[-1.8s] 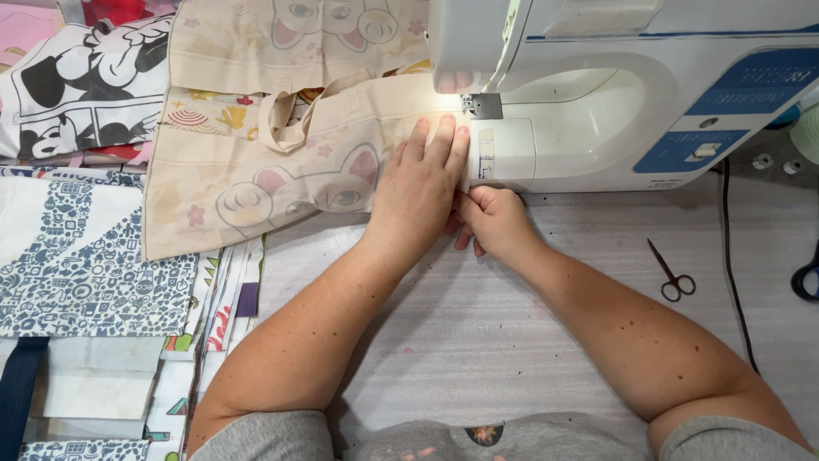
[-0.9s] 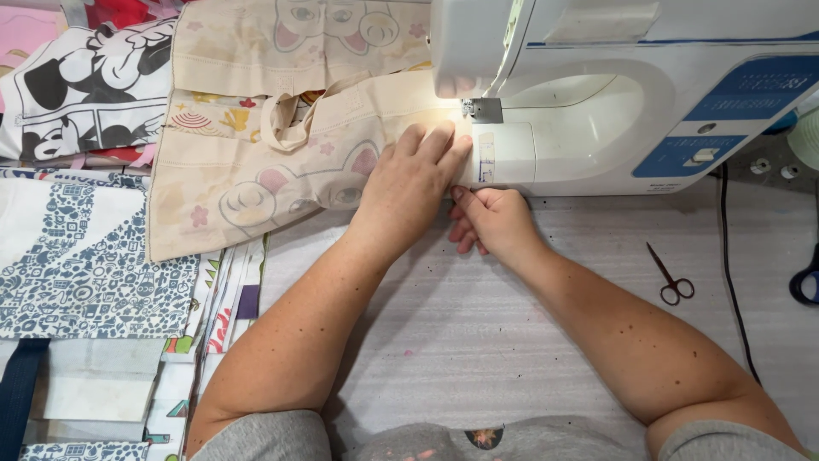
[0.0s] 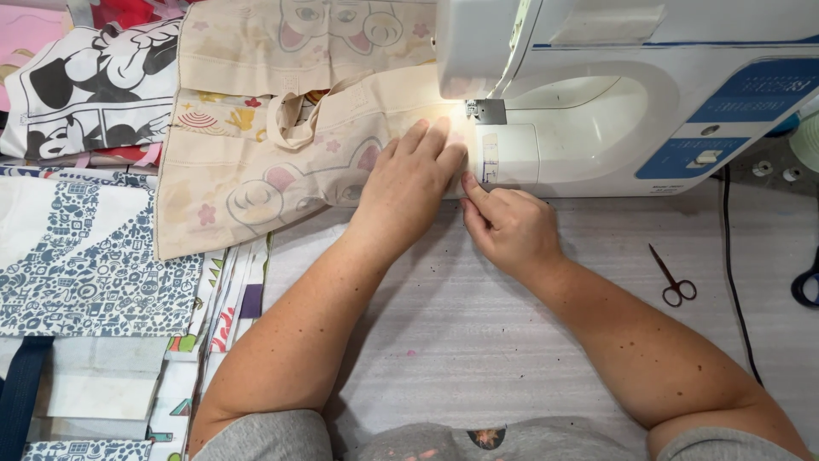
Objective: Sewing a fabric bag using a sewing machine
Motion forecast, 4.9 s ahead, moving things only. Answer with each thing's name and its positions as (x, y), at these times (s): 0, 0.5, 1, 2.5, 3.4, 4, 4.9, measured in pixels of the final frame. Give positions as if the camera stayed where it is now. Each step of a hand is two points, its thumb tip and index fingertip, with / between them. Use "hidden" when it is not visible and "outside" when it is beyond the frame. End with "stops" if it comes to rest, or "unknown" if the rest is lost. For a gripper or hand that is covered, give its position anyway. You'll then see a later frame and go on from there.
left hand: (442, 172)/(459, 150) (454, 212)/(456, 158) (449, 210)/(456, 154) (454, 203)/(457, 141) (463, 207)/(456, 148) (466, 205)/(457, 144) (461, 189)/(456, 135)
right hand: (469, 203)/(463, 179) (475, 203)/(466, 180) (476, 206)/(466, 170) (473, 205)/(467, 162) (475, 207)/(467, 157) (475, 204)/(472, 152) (472, 165)/(465, 142)

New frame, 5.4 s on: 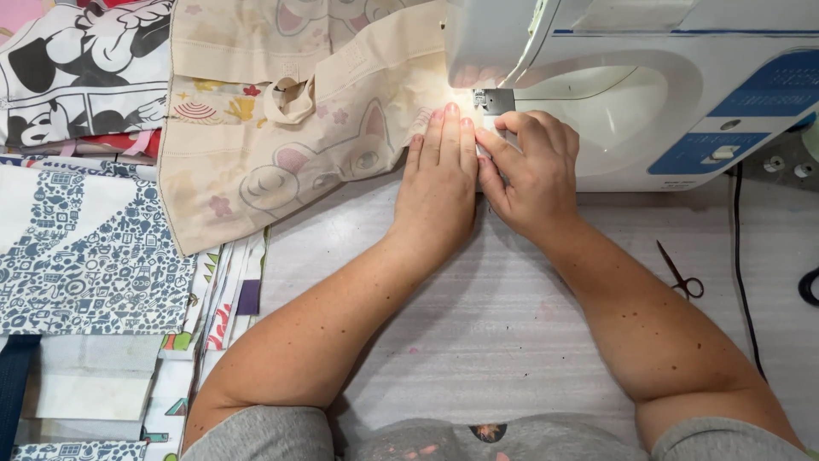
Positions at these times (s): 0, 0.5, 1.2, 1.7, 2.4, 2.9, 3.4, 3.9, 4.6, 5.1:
beige cat-print fabric bag: (330, 104) (330, 101) (330, 98) (329, 97) (330, 94) (332, 89) stops
left hand: (472, 175)/(465, 122) (472, 170)/(464, 117) (478, 202)/(465, 113) (482, 198)/(465, 109) (481, 207)/(464, 105) (497, 208)/(467, 94) (498, 203)/(465, 92) (513, 203)/(464, 74) (518, 198)/(461, 79) (519, 196)/(460, 72)
right hand: (480, 154)/(477, 132) (480, 154)/(477, 126) (480, 153)/(478, 119) (481, 152)/(479, 116) (498, 148)/(493, 128) (568, 149)/(557, 141) (718, 150)/(726, 156) (718, 149)/(720, 154) (718, 150)/(722, 154) (701, 161)/(709, 185)

